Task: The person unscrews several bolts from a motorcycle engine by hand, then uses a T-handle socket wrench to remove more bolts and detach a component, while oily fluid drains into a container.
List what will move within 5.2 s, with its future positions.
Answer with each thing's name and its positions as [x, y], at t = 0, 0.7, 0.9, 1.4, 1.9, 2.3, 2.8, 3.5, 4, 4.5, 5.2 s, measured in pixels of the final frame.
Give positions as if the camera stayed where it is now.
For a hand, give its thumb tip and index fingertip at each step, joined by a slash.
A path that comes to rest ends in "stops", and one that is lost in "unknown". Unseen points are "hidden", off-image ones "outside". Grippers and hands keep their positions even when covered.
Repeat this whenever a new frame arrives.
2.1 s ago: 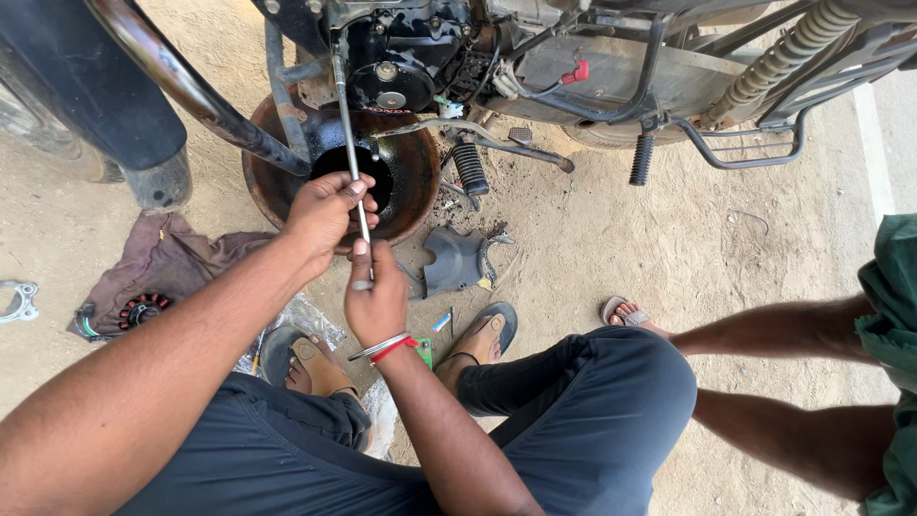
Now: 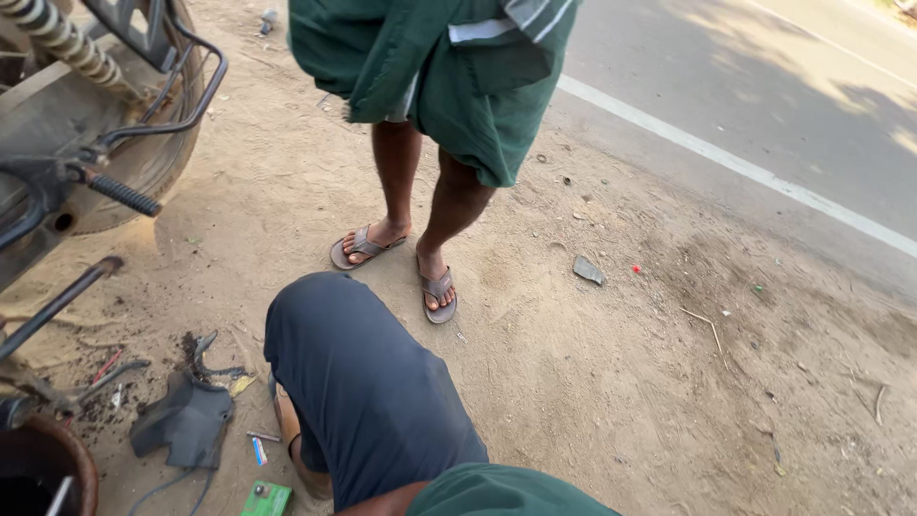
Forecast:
steel T-handle socket wrench: [60, 496] [17, 435] [7, 440] outside outside outside outside outside outside outside outside
left hand: [54, 448]/[79, 450] [64, 418]/[101, 409] [66, 413]/[100, 406] [38, 422]/[83, 416] [26, 431]/[67, 426] [35, 428]/[77, 424] [35, 421]/[78, 417] [43, 430]/[81, 419] [25, 429]/[70, 419] [48, 431]/[90, 423] [10, 438]/[57, 432]
right hand: [104, 447]/[95, 494] [145, 486]/[157, 424] [130, 491]/[149, 417] [152, 482]/[158, 479] [137, 457]/[137, 462] [147, 446]/[118, 473] [163, 467]/[161, 491] outside/[137, 473] [139, 461]/[146, 469] [141, 446]/[132, 479] [94, 486]/[110, 501]

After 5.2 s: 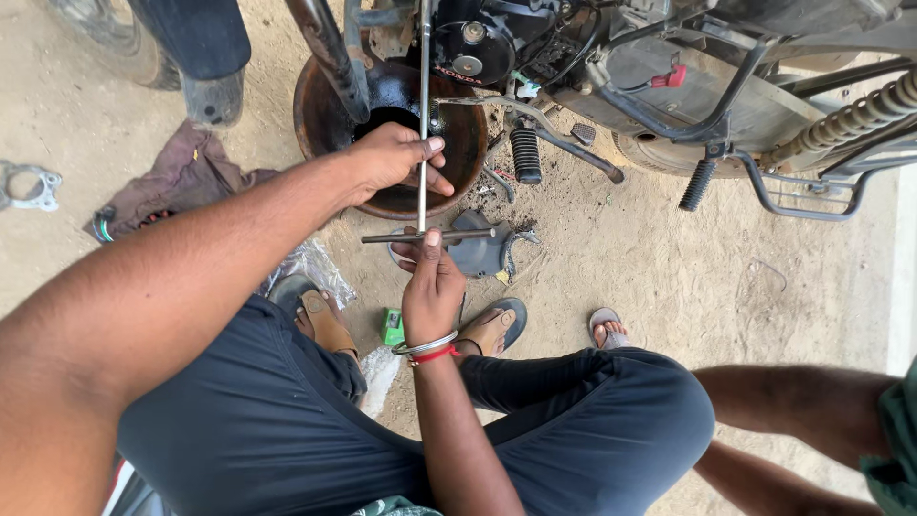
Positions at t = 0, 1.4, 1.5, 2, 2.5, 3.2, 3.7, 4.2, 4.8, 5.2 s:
steel T-handle socket wrench: [424, 122] [407, 114] [411, 113] [399, 156] [403, 151] [411, 158] [411, 157] [411, 157] [413, 153] [410, 146]
left hand: [439, 139]/[440, 164] [403, 154]/[430, 180] [408, 154]/[416, 175] [411, 168]/[417, 181] [413, 165]/[416, 179] [421, 192]/[420, 205] [424, 197]/[421, 212] [423, 189]/[423, 202] [424, 191]/[422, 203] [422, 200]/[422, 212]
right hand: [436, 236]/[406, 236] [390, 188]/[398, 178] [390, 186]/[403, 176] [381, 229]/[402, 192] [388, 225]/[406, 194] [399, 249]/[398, 257] [411, 256]/[399, 261] [398, 266]/[405, 262] [411, 251]/[398, 250] [394, 263]/[416, 255]

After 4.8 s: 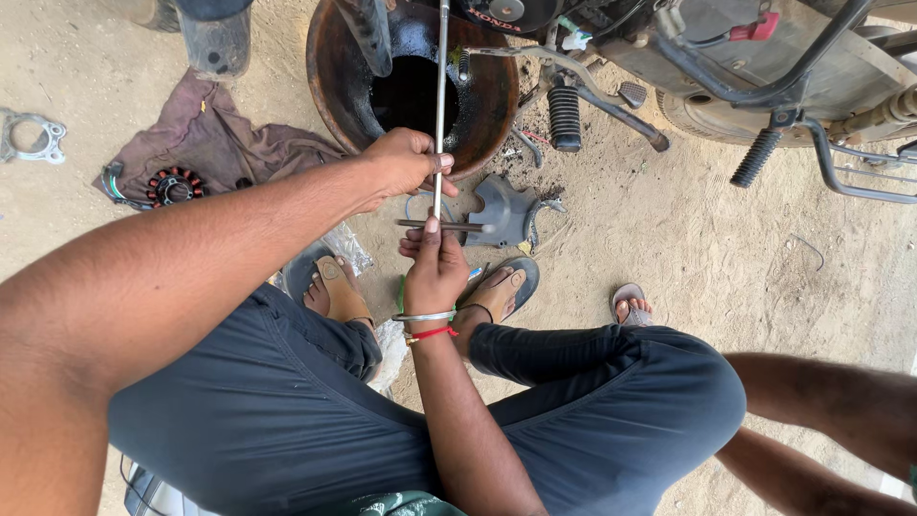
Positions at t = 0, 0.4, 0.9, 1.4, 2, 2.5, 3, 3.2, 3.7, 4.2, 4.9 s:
steel T-handle socket wrench: [440, 115] [437, 106] [438, 120] [434, 105] [431, 113] [430, 109] [427, 105] [432, 105] [433, 103] [428, 106] [428, 98]
left hand: [450, 159]/[446, 172] [446, 168]/[446, 181] [448, 180]/[446, 194] [445, 159]/[443, 176] [443, 146]/[442, 164] [439, 150]/[439, 165] [437, 144]/[438, 161] [437, 154]/[437, 169] [440, 149]/[437, 162] [437, 136]/[437, 152] [436, 126]/[437, 142]
right hand: [434, 226]/[419, 223] [415, 237]/[438, 229] [444, 223]/[418, 228] [430, 221]/[419, 221] [424, 237]/[417, 226] [437, 217]/[410, 215] [440, 217]/[410, 215] [421, 223]/[401, 231] [422, 233]/[415, 238] [415, 238]/[428, 227] [427, 226]/[404, 228]

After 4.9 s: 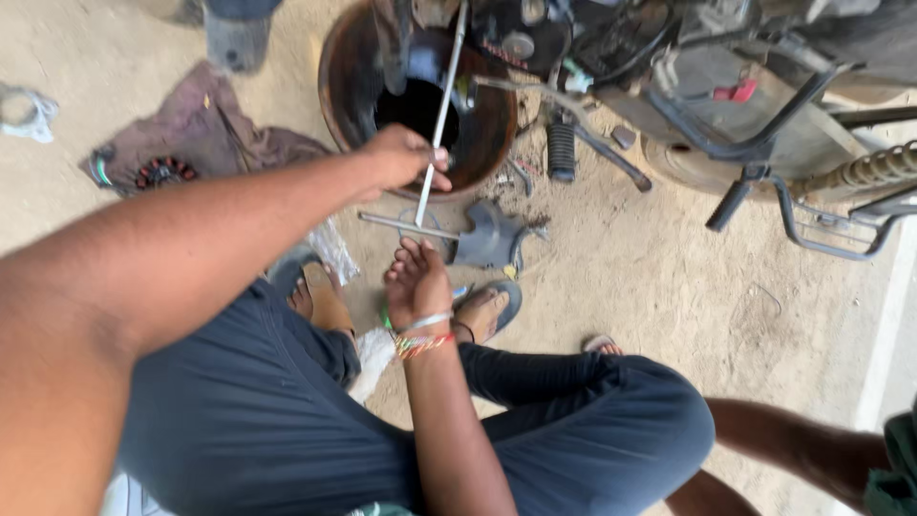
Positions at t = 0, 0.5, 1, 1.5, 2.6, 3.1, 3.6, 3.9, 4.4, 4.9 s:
steel T-handle socket wrench: [440, 122] [442, 124] [448, 103] [445, 111] [441, 117] [501, 156] [504, 150] [516, 134] [504, 142] [491, 151]
left hand: [445, 148]/[444, 163] [447, 149]/[444, 167] [459, 142]/[432, 149] [457, 114]/[419, 115] [466, 190]/[420, 165] [491, 175]/[484, 179] [492, 144]/[490, 149] [506, 133]/[503, 140] [494, 140]/[482, 155] [494, 169]/[493, 179]
right hand: [428, 240]/[406, 241] [407, 192]/[436, 186] [438, 200]/[417, 193] [436, 190]/[417, 193] [414, 179]/[396, 176] [476, 228]/[455, 233] [490, 204]/[480, 215] [494, 192]/[483, 202] [468, 221]/[532, 228] [483, 209]/[447, 200]

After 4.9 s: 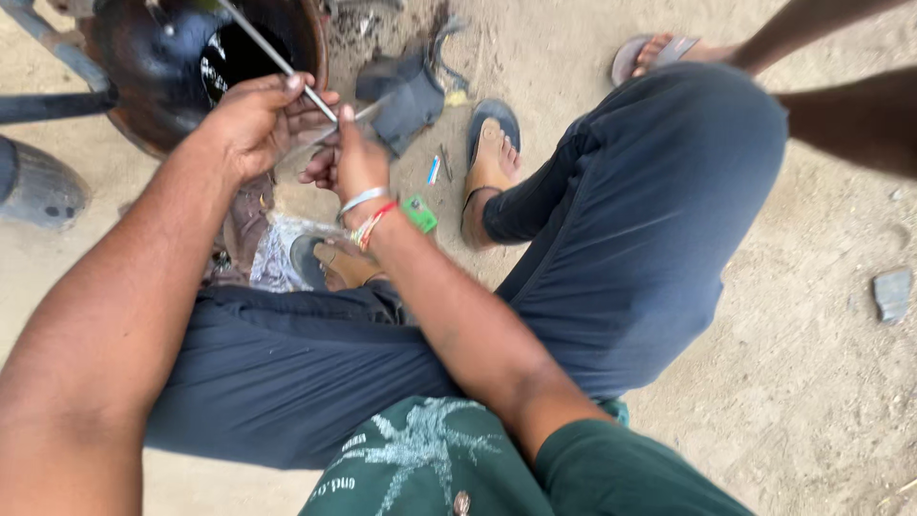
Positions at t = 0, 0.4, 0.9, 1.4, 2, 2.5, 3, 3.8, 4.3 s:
steel T-handle socket wrench: [279, 60] [280, 52] [281, 56] [289, 56] [289, 54] [275, 47] [281, 54] [271, 49] [266, 40]
left hand: [296, 74]/[312, 81] [299, 60]/[312, 75] [288, 56]/[302, 70] [283, 41]/[301, 60] [294, 42]/[307, 59] [296, 53]/[315, 72] [289, 48]/[304, 65] [264, 34]/[280, 51] [256, 21]/[274, 41]
right hand: [344, 113]/[323, 137] [354, 111]/[336, 137] [333, 136]/[315, 156] [352, 119]/[334, 144] [324, 146]/[366, 122] [321, 121]/[342, 125] [337, 106]/[331, 137] [325, 122]/[304, 139] [340, 122]/[317, 139]

